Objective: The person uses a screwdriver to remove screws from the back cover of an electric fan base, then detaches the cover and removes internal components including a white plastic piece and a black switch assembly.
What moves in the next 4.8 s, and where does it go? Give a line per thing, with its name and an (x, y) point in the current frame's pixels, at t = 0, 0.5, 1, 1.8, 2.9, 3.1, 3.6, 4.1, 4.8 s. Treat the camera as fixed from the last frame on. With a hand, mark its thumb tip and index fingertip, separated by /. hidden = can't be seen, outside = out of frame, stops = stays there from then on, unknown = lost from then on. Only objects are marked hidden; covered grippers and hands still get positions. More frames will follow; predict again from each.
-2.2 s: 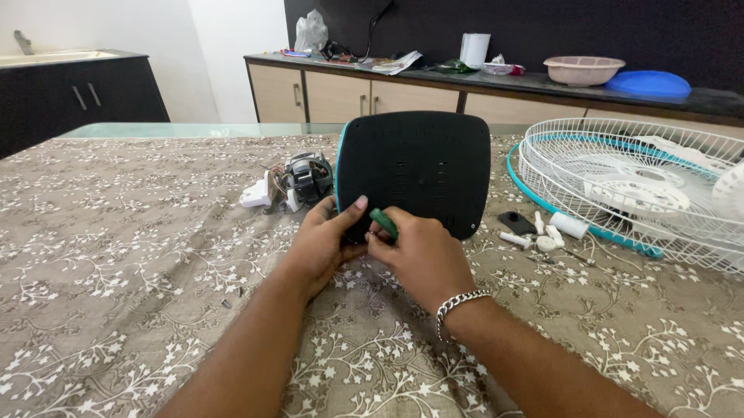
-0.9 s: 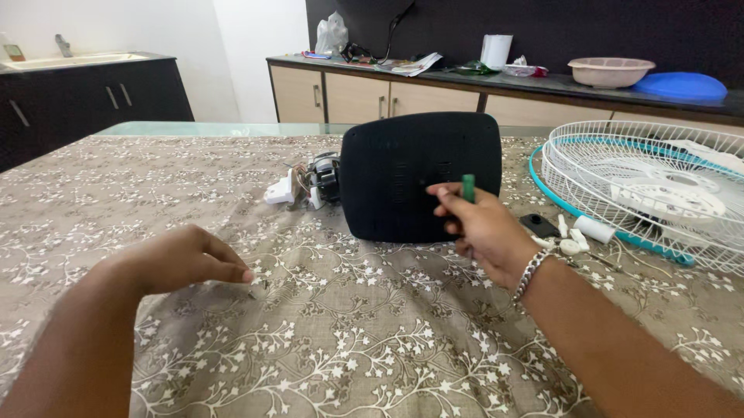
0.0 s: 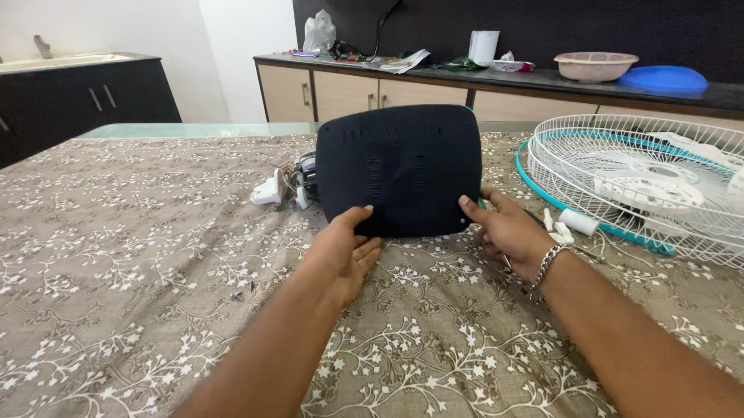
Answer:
green-handled screwdriver: (486, 211) (478, 221) (506, 173) (485, 201) (507, 183) (499, 188) (490, 182) (482, 180) (483, 185)
black vented base cover: (400, 172) (369, 154) (379, 149) (373, 148) (379, 145) stops
small metal screw: (463, 221) (463, 221) (463, 221) (463, 221) (457, 197) stops
left hand: (370, 211)/(353, 232) (410, 195)/(404, 195) (427, 199)/(401, 190) (429, 192)/(418, 186) (433, 193)/(403, 181) (432, 192)/(403, 182) (432, 196)/(405, 182) (432, 197)/(399, 182) (430, 197)/(399, 186)
right hand: (461, 201)/(464, 194) (456, 185)/(452, 206) (524, 146)/(497, 152) (462, 205)/(465, 194) (489, 184)/(494, 175) (481, 189)/(485, 184) (474, 190)/(487, 153) (471, 186)/(483, 147) (481, 185)/(477, 158)

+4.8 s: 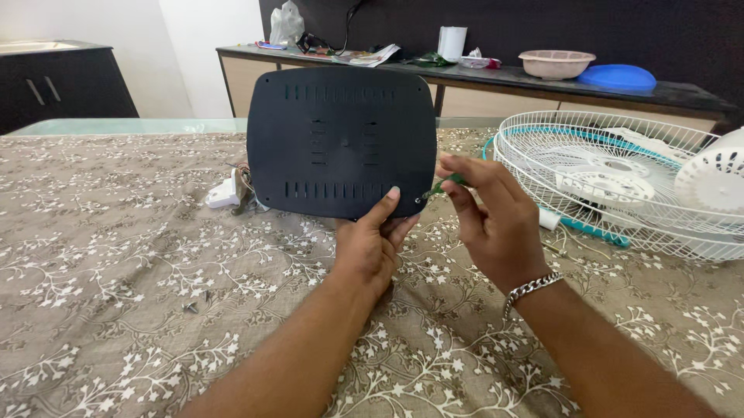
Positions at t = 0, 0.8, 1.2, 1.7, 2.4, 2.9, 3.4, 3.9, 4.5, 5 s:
green-handled screwdriver: (446, 182) (444, 187) (450, 182) (441, 182) (447, 183) (447, 188) (448, 186) (452, 182) (468, 170) (439, 213)
left hand: (395, 194)/(364, 183) (397, 193)/(371, 185) (392, 189)/(365, 183) (389, 188)/(369, 179) (391, 189)/(374, 183) (392, 189)/(376, 182) (391, 190)/(376, 185) (391, 191)/(374, 184) (392, 193)/(371, 188) (396, 199)/(389, 195)
right hand: (445, 182)/(439, 155) (434, 198)/(435, 163) (455, 186)/(455, 157) (446, 192)/(441, 157) (440, 190)/(441, 155) (446, 188)/(441, 162) (437, 188)/(437, 160) (442, 187)/(449, 139) (488, 152)/(479, 134) (414, 205)/(437, 233)

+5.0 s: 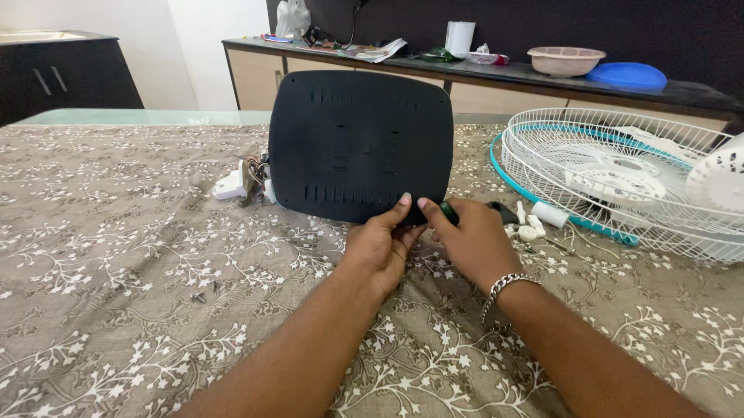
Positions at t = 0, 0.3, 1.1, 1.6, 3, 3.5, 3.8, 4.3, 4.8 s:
green-handled screwdriver: (449, 212) (447, 215) (449, 211) (435, 218) (321, 217) (423, 193) (460, 211) (474, 208) (483, 235)
black vented base cover: (362, 147) (367, 148) (384, 149) (422, 139) (422, 139) (430, 136) (410, 153) (397, 158) (370, 181)
teal fan base housing: hidden hidden (325, 180) (392, 133) (392, 133) (384, 136) (360, 175) hidden hidden
left hand: (406, 198)/(398, 193) (410, 201)/(400, 195) (385, 192)/(366, 203) (266, 92)/(270, 104) unknown
right hand: (424, 204)/(446, 233) (429, 214)/(445, 216) (428, 213)/(434, 207) (410, 220)/(417, 221) (295, 223)/(300, 226) (396, 194)/(397, 212) (431, 200)/(438, 207) (450, 190)/(461, 183) (468, 172)/(459, 185)

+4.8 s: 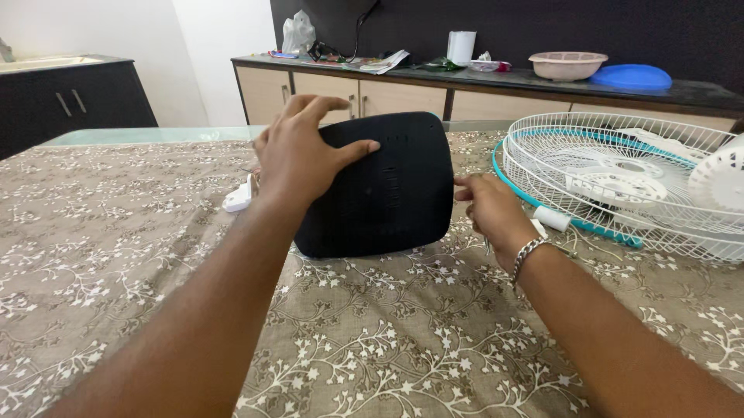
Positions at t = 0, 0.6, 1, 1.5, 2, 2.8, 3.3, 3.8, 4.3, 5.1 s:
green-handled screwdriver: (485, 238) (453, 56) (432, 79) (425, 70) (454, 57) (478, 208) (472, 232) (450, 269) (412, 260) (382, 290)
black vented base cover: (372, 188) (380, 185) (377, 188) (378, 189) (388, 192) (375, 210) (370, 289) (348, 325) stops
teal fan base housing: hidden hidden hidden hidden (407, 122) (369, 187) stops
left hand: (375, 152)/(339, 109) (388, 148)/(380, 116) (384, 151)/(380, 116) (389, 154)/(382, 119) (396, 159)/(387, 112) (311, 235)/(292, 223) (265, 257)/(265, 245) (203, 321)/(217, 273) (217, 327)/(229, 292) (202, 316)/(202, 311)
right hand: (468, 176)/(459, 189) outside/(466, 13) (439, 17)/(425, 26) (415, 43)/(412, 41) (451, 9)/(439, 27) (442, 227)/(466, 206) (464, 253)/(433, 235) (443, 286)/(426, 275) (395, 280)/(396, 274) (365, 312)/(369, 299)

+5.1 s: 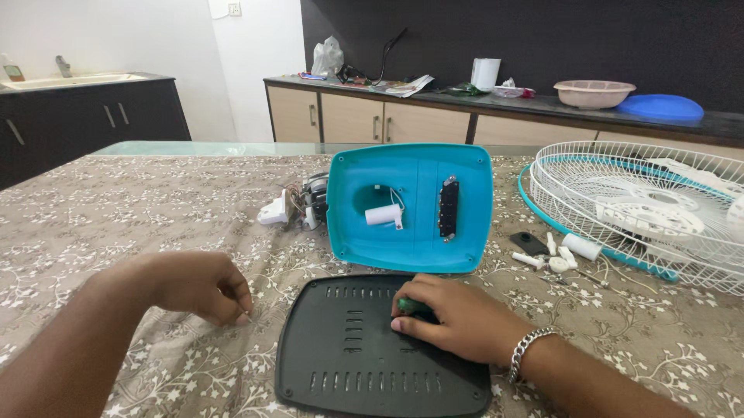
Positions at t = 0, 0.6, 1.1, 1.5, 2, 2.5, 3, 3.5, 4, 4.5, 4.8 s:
green-handled screwdriver: (414, 307) (414, 307) (434, 290) (469, 272) (412, 301) (329, 335) (370, 284) (460, 221) (437, 226) (442, 221) (419, 239)
black vented base cover: (381, 341) (381, 341) (381, 341) (383, 341) (301, 340) (209, 339) (143, 339) (137, 333) stops
small metal screw: hidden (296, 300) (203, 276) stops
left hand: (240, 323)/(239, 318) (277, 300)/(285, 296) (309, 290)/(299, 274) (293, 322)/(278, 316) (245, 286)/(252, 277) (206, 264)/(217, 259) (179, 261)/(192, 259) (234, 225)/(228, 203) (392, 245)/(366, 194) (387, 241)/(360, 188) (391, 242)/(380, 199)
right hand: (397, 327)/(400, 315) (394, 325)/(401, 313) (412, 301)/(424, 295) (447, 295)/(468, 287) (393, 323)/(409, 308) (311, 365)/(330, 345) (348, 304)/(367, 294) (444, 221)/(449, 228) (438, 228)/(439, 226) (447, 215)/(445, 220) (431, 237)/(407, 226)

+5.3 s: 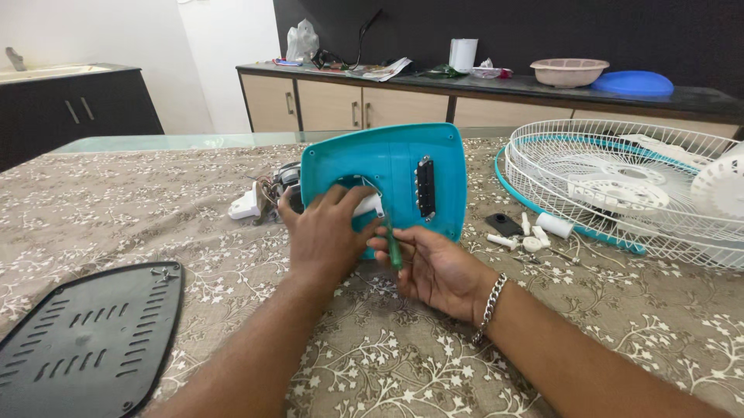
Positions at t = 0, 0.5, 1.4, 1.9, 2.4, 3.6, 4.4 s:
green-handled screwdriver: (391, 237) (387, 247) (387, 249) (390, 247) (393, 244) (394, 222) (390, 220)
left hand: (378, 224)/(370, 194) (372, 222)/(368, 196) (370, 221)/(369, 196) (372, 222)/(369, 197) (372, 219)/(370, 201) (363, 221)/(353, 196) (362, 218)/(356, 196)
right hand: (399, 229)/(376, 236) (392, 234)/(368, 244) (391, 231)/(368, 241) (391, 232)/(368, 241) (390, 225)/(378, 233) (386, 225)/(401, 220) (374, 227)/(387, 213)

